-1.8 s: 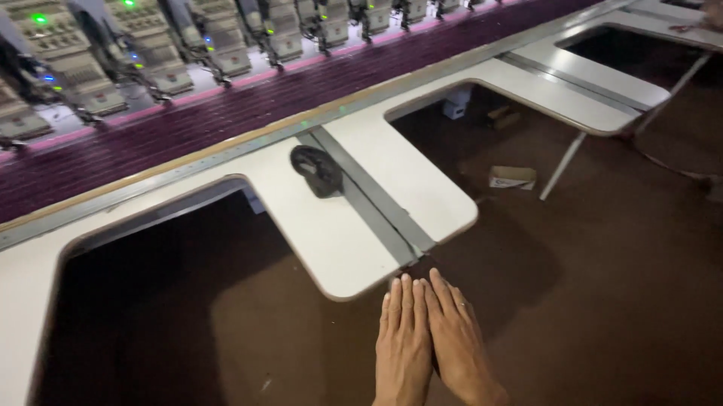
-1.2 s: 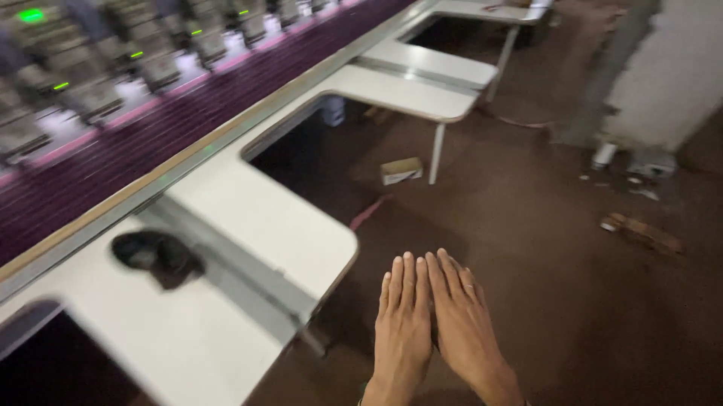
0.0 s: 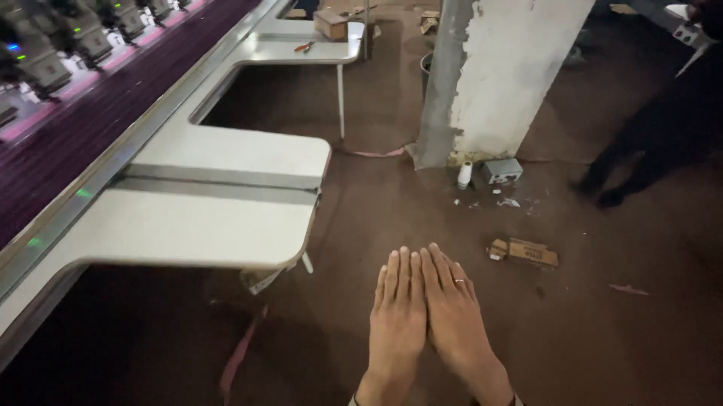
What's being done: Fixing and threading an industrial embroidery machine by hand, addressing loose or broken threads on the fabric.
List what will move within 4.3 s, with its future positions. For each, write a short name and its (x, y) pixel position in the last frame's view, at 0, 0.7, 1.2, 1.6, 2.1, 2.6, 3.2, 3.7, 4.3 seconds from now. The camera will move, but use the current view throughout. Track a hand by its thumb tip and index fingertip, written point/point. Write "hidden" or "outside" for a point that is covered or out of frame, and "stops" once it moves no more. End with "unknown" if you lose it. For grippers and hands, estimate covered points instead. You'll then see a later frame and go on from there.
left hand: (419, 293)/(417, 258) (398, 133)/(397, 109) (404, 77)/(403, 59) (392, 40)/(391, 25) (392, 13)/(391, 2) outside outside outside (329, 41)/(318, 32)
right hand: (420, 295)/(422, 254) (403, 144)/(402, 110) (407, 82)/(404, 59) (396, 44)/(394, 29) (396, 21)/(393, 7) (387, 5)/outside outside (344, 1)/outside (326, 53)/(311, 45)

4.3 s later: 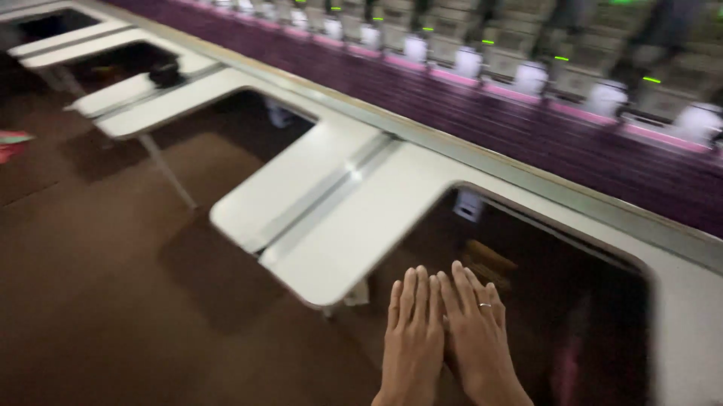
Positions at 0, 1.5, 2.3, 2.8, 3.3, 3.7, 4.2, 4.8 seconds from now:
left hand: (439, 314)/(438, 279) (152, 228)/(105, 194) (60, 124)/(27, 91) (25, 69)/(5, 43) (49, 35)/(40, 13) (90, 23)/(87, 4) (135, 6)/outside (204, 4)/outside
right hand: (442, 317)/(444, 276) (169, 203)/(164, 175) (73, 112)/(73, 92) (29, 59)/(34, 45) (48, 28)/(56, 18) (90, 18)/(98, 9) (143, 10)/(149, 2) (204, 4)/outside

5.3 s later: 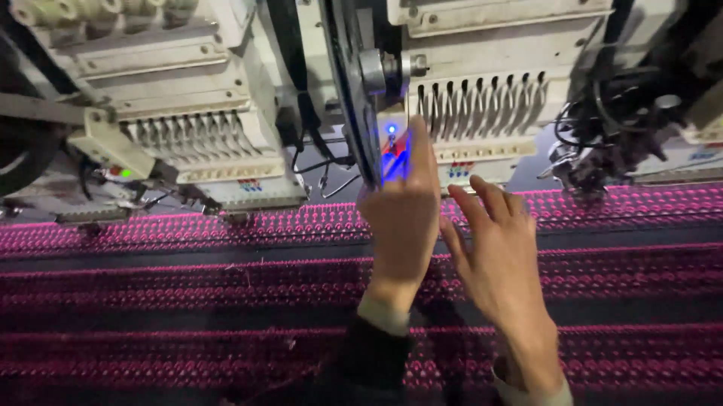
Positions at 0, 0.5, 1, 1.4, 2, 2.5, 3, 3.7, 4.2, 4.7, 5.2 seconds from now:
thin strand of sequin thread: hidden hidden hidden hidden hidden hidden hidden (426, 173) (416, 155) stops
left hand: (414, 145)/(413, 115) (437, 199)/(435, 197) (429, 172)/(429, 171) (421, 170)/(422, 174) (412, 170)/(428, 172) (410, 168)/(424, 184) (427, 170)/(421, 169) (421, 166)/(422, 167) (416, 158)/(421, 161) stops
right hand: (443, 218)/(452, 186) (439, 178)/(418, 177) (445, 159)/(453, 171) (436, 158)/(448, 168) (445, 158)/(456, 166) (429, 160)/(448, 171) (442, 153)/(446, 163) (431, 151)/(443, 162) (432, 146)/(437, 151) (428, 147)/(433, 152) (424, 150)/(431, 155)

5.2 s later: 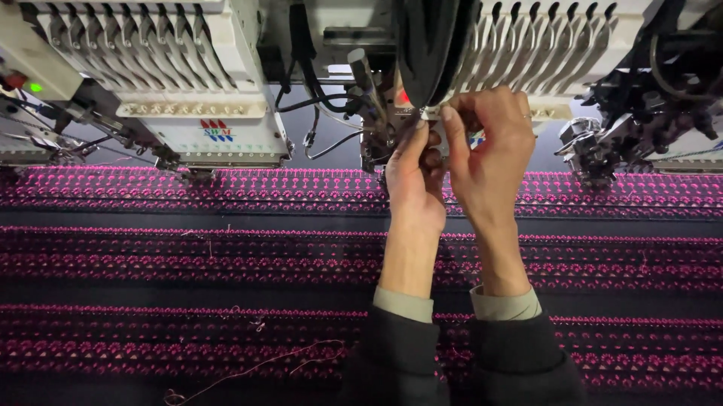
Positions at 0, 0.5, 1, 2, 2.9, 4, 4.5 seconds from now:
thin strand of sequin thread: (427, 114) (421, 127) (428, 169) (415, 159) (417, 158) (427, 158) (421, 177)
left hand: (426, 119)/(428, 127) (434, 165)/(439, 173) (425, 174)/(428, 177) (413, 165)/(417, 169) (412, 163)/(417, 171) (405, 189)/(410, 172) (405, 191)/(414, 174)
right hand: (443, 105)/(450, 112) (431, 138)/(438, 143) (442, 161)/(448, 154) (429, 155)/(431, 153) (430, 154)/(433, 155) (477, 179)/(480, 191) (430, 187)/(428, 177)

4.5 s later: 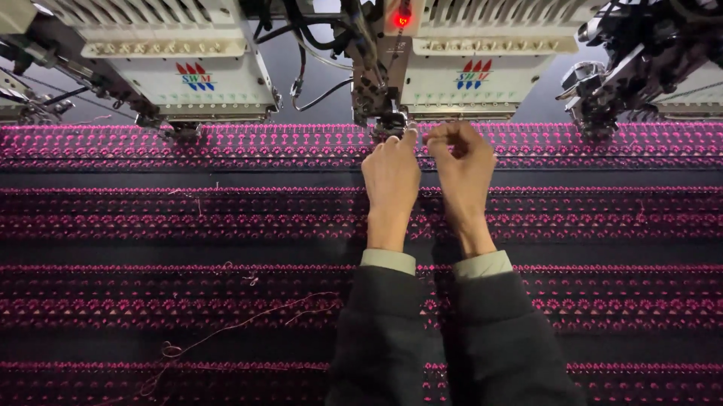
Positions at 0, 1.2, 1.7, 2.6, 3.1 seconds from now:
thin strand of sequin thread: (420, 134) (415, 124) (413, 120) (416, 158) (406, 149)
left hand: (403, 150)/(413, 133) (409, 141)/(416, 127) (408, 144)/(413, 128) (405, 139)/(415, 130) (397, 164)/(412, 164)
right hand: (430, 142)/(428, 132) (422, 135)/(417, 116) (420, 127)/(413, 106) (429, 177)/(419, 177) (427, 164)/(410, 153)

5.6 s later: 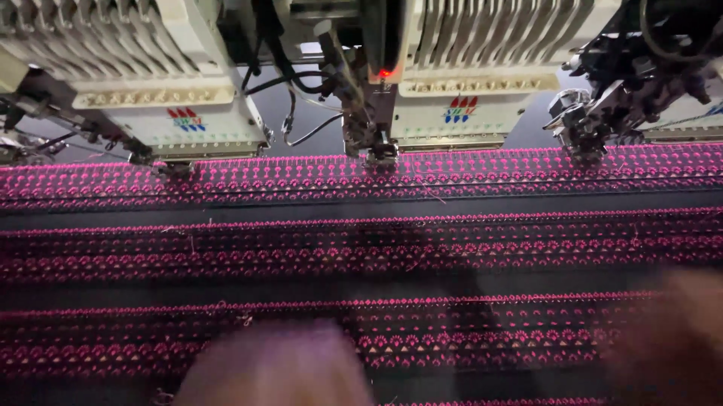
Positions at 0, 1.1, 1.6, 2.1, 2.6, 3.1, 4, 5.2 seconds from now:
left hand: (357, 321)/(371, 339) (396, 168)/(404, 153) (396, 166)/(404, 150) (397, 167)/(403, 151) (397, 167)/(403, 151) (395, 158)/(394, 145) (378, 159)/(376, 156) (313, 170)/(320, 158)

